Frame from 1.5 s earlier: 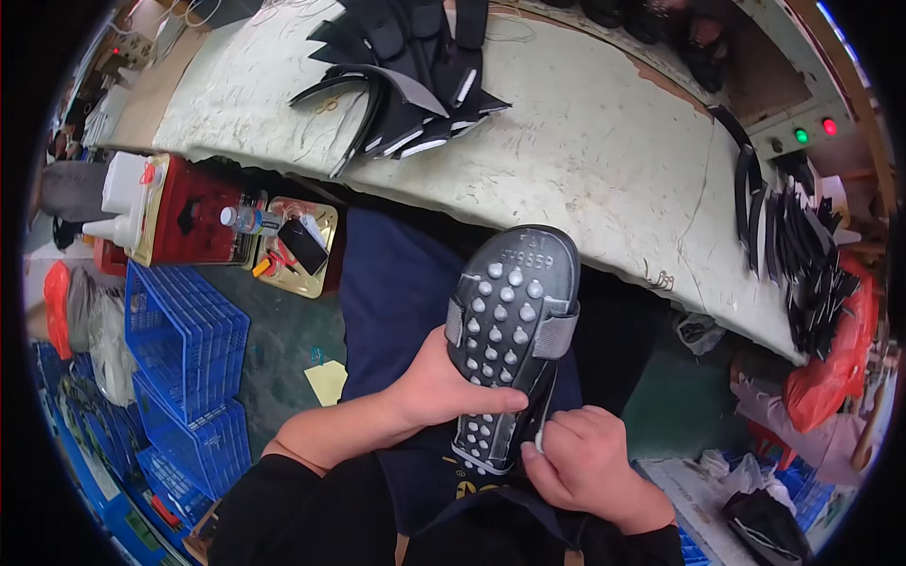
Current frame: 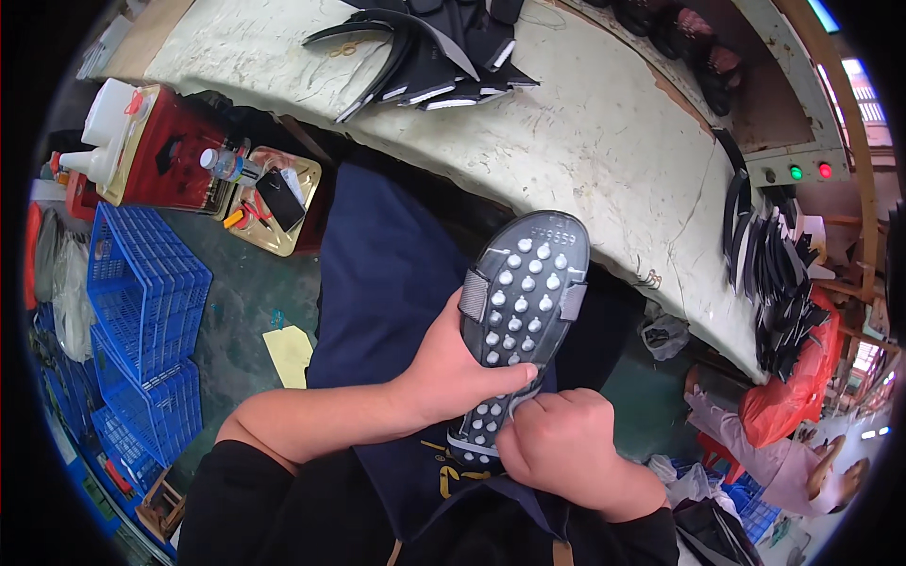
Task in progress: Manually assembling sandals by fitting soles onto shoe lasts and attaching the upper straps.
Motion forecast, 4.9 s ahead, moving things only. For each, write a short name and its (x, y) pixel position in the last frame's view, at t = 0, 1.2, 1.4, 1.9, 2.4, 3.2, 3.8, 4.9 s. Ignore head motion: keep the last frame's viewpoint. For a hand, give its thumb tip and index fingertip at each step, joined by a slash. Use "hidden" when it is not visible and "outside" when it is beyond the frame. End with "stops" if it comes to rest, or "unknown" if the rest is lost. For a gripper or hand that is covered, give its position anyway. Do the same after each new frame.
black sandal with grey straps: (518, 328) (450, 301) (443, 299) (381, 192) (236, 149) (743, 427) hidden hidden
green shoe last with white loop: hidden hidden (519, 341) (400, 216) (481, 228) (640, 185) stops
left hand: (533, 371)/(511, 298) (472, 362)/(447, 292) (469, 454)/(522, 270) (311, 222)/(421, 136) (172, 347)/(319, 39) (640, 462)/(716, 274) (450, 296)/(467, 283) (528, 218)/(512, 162)
right hand: (510, 426)/(537, 440) (529, 472)/(527, 403) (579, 395)/(538, 337) (497, 413)/(500, 347) (542, 335)/(590, 257) (647, 469)/(693, 447) (739, 178)/(752, 167) (661, 251)/(727, 229)

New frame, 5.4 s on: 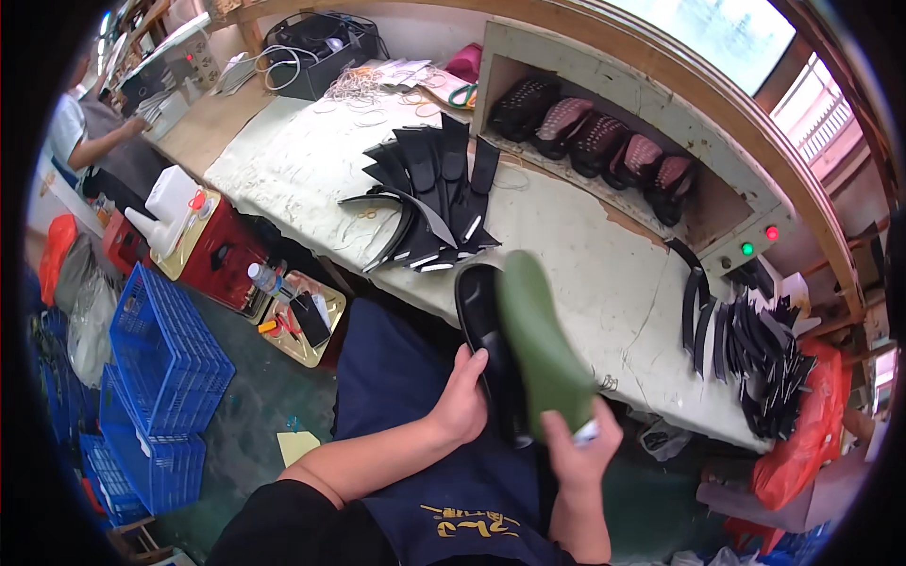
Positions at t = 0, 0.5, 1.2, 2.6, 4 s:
green shoe last with white loop: (545, 351) (436, 357) (426, 368) (423, 507) (415, 446)
black sole with white studded underside: (490, 347) (471, 326) (462, 342) (430, 433) (443, 414)
left hand: (491, 360)/(494, 340) (397, 331)/(452, 317) (383, 339)/(436, 330) (439, 433)/(441, 447) (383, 386)/(449, 410)
right hand: (547, 414)/(569, 390) (509, 512)/(518, 477) (483, 486)/(498, 470) (465, 517)/(484, 510) (646, 369)/(667, 349)

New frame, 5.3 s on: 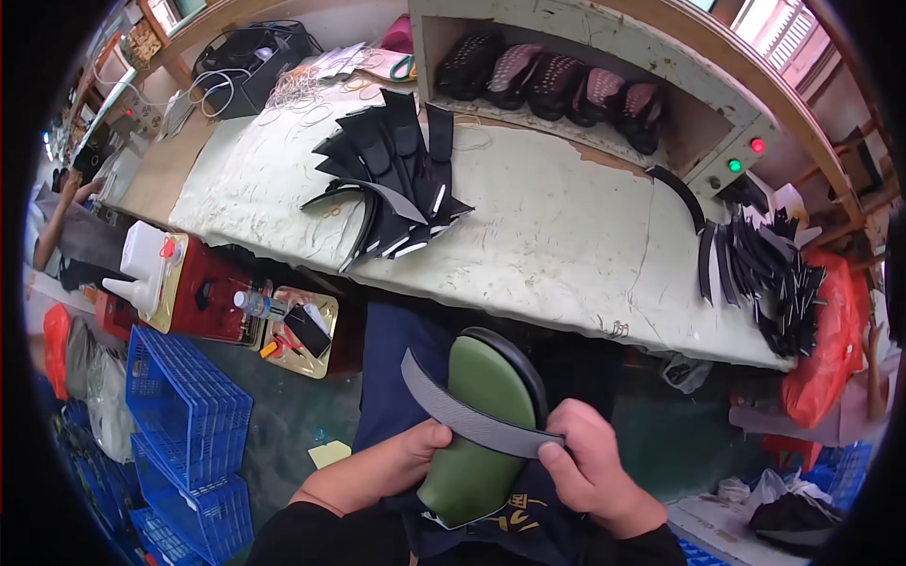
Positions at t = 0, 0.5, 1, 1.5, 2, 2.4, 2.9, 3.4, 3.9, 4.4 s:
green shoe last with white loop: (478, 432) (419, 468) (387, 457) (376, 427) (380, 393) (376, 367) (381, 355) (385, 345) (515, 387) (541, 454)
black sole with white studded underside: (524, 371) (431, 406) (414, 423) (429, 441) (447, 439) (446, 411) (448, 398) (450, 388) (545, 319) (554, 337)
plain grey strap: (474, 420) (437, 459) (433, 479) (451, 503) (452, 486) (453, 469) (454, 446) (455, 426) (505, 359) (509, 403)
left hand: (448, 431)/(509, 415) (411, 424)/(502, 377) (473, 409)/(498, 375) (498, 438)/(518, 382) (469, 418)/(514, 373) (463, 401)/(512, 365) unknown
right hand: (532, 450)/(544, 445) (472, 483)/(484, 478) (457, 482)/(467, 483) (456, 495)/(491, 488) (554, 409)/(571, 398) (714, 191)/(724, 195) (705, 185)/(715, 186) (704, 185)/(714, 187) (585, 298)/(598, 231) (536, 329)/(560, 302)

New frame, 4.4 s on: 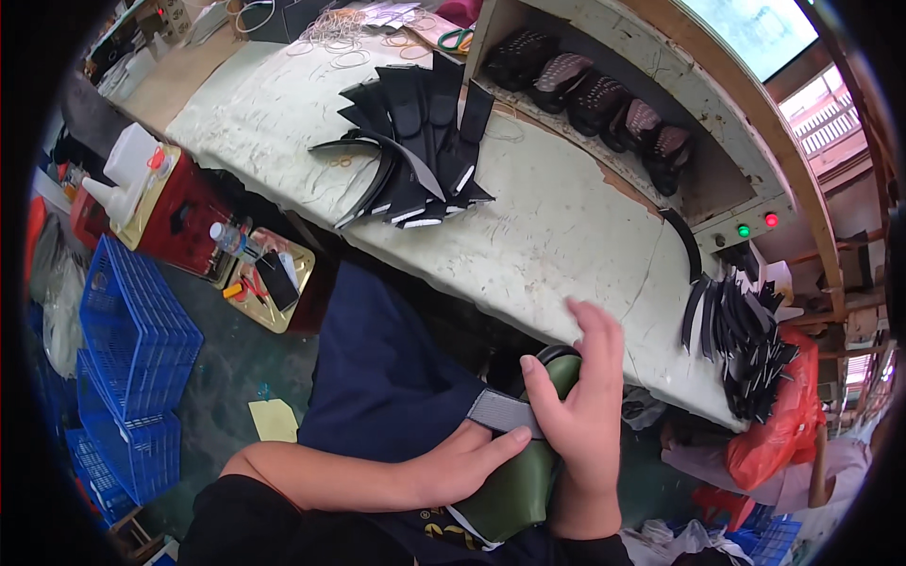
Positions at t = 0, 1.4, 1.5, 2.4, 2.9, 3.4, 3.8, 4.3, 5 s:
green shoe last with white loop: (517, 467) (491, 523) (491, 523) (446, 397) (437, 389) (475, 392) (427, 406) (468, 406) (473, 413)
black sole with white studded underside: (555, 354) (520, 468) (521, 468) (495, 350) (481, 340) (517, 320) (466, 396) (518, 359) (524, 377)
plain grey strap: (501, 412) (530, 494) (531, 494) (463, 375) (449, 370) (498, 360) (438, 376) (487, 373) (488, 387)
grey and black strap with buckle: (411, 161) (411, 161) (411, 161) (411, 161) (401, 145) (653, 265) (568, 282) (593, 293) (425, 438)
left hand: (523, 431)/(536, 415) (518, 493)/(478, 474) (522, 492)/(482, 471) (428, 389)/(468, 386) (405, 396)/(450, 374) (456, 400)/(493, 377) (400, 391)/(466, 408) (450, 401)/(483, 398) (432, 461)/(456, 408)
right hand: (544, 342)/(574, 321) (557, 468)/(575, 439) (555, 468)/(575, 440) (511, 209)/(519, 173) (425, 180)/(440, 167) (678, 306)/(687, 315) (614, 303)/(611, 298) (641, 327)/(641, 310) (488, 460)/(494, 469)

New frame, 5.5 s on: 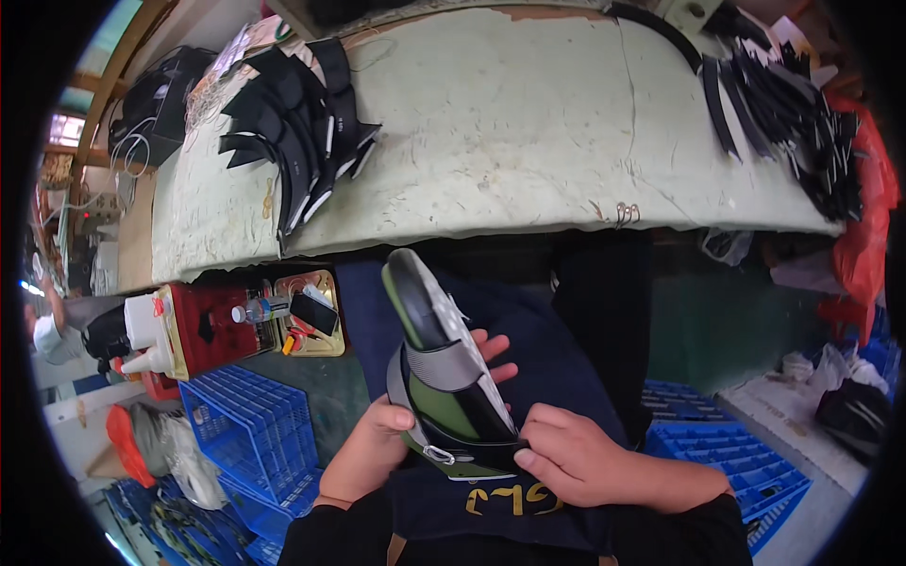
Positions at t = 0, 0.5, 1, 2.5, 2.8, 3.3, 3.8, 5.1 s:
green shoe last with white loop: (432, 396) (428, 431) hidden (527, 367) (537, 338) hidden hidden hidden
black sole with white studded underside: (456, 354) (438, 366) (430, 383) (486, 343) (500, 316) (498, 318) (507, 328) (482, 308)
plain grey strap: (444, 365) (416, 391) (417, 437) (509, 343) (529, 283) (525, 284) (537, 298) (506, 268)
grey and black strap with buckle: (442, 450) (454, 464) (459, 480) (544, 401) (538, 393) (545, 392) (536, 401) (521, 368)
left hand: (397, 415)/(479, 325) (397, 420)/(478, 343) (426, 398)/(487, 345) (476, 394)/(521, 313) (510, 365)/(516, 295) (525, 353)/(506, 290) (530, 363)/(499, 293) (518, 335)/(495, 293)
right hand: (514, 460)/(532, 456) (507, 458)/(521, 459) (505, 456)/(529, 447) (526, 421)/(580, 415) (515, 399)/(561, 392) (552, 407)/(575, 410) (541, 428)/(560, 425) (497, 438)/(531, 415)

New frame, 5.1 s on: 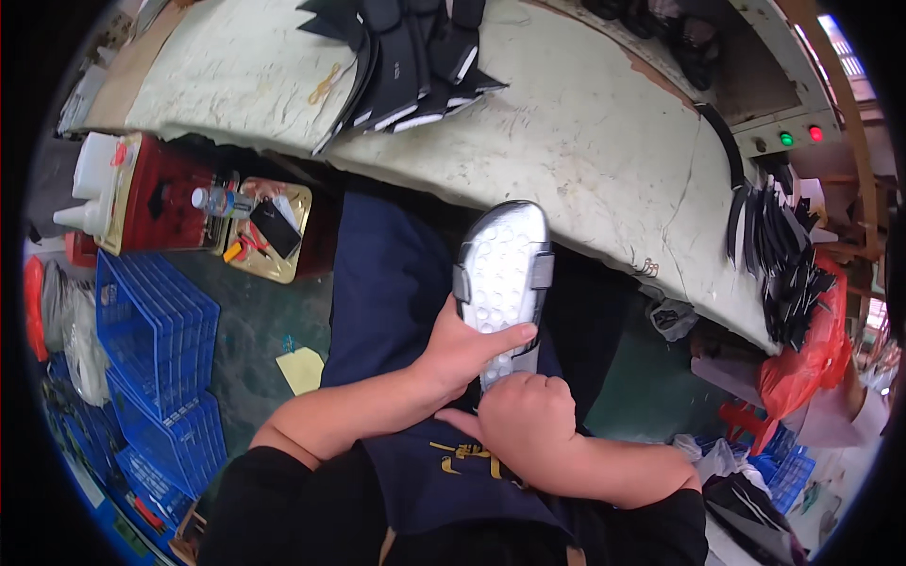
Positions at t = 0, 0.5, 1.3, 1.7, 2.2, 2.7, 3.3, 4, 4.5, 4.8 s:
green shoe last with white loop: hidden (546, 321) (514, 215) (598, 200) (634, 194) (634, 194) (634, 194) (634, 194) (628, 178) (619, 249)
black sole with white studded underside: (503, 297) (430, 362) (324, 162) (375, 87) (580, 338) hidden hidden hidden hidden hidden
plain grey strap: (541, 270) (518, 326) (464, 162) (191, 41) (566, 281) hidden hidden hidden hidden hidden
grey and black strap with buckle: (521, 365) (625, 377) (638, 291) (458, 88) (587, 377) hidden hidden hidden hidden hidden
black studded sole: hidden outside outside outside outside outside outside (664, 89) (493, 240) (513, 230)
left hand: (534, 334)/(515, 287) (548, 362)/(488, 154) (436, 490)/outside (212, 149)/outside (576, 430)/(673, 209) (515, 358)/(545, 289) (459, 307)/(468, 286) (524, 283)/(538, 236) (507, 259)/(491, 218) (518, 256)/(511, 225)
right hand: (467, 425)/(515, 411) (607, 408)/(593, 315) (557, 336)/(606, 279) (613, 298)/(667, 265) (583, 409)/(601, 336) (710, 550)/(725, 539) (590, 2)/outside (784, 173)/(711, 111) (622, 244)/(659, 220) (606, 312)/(630, 280)

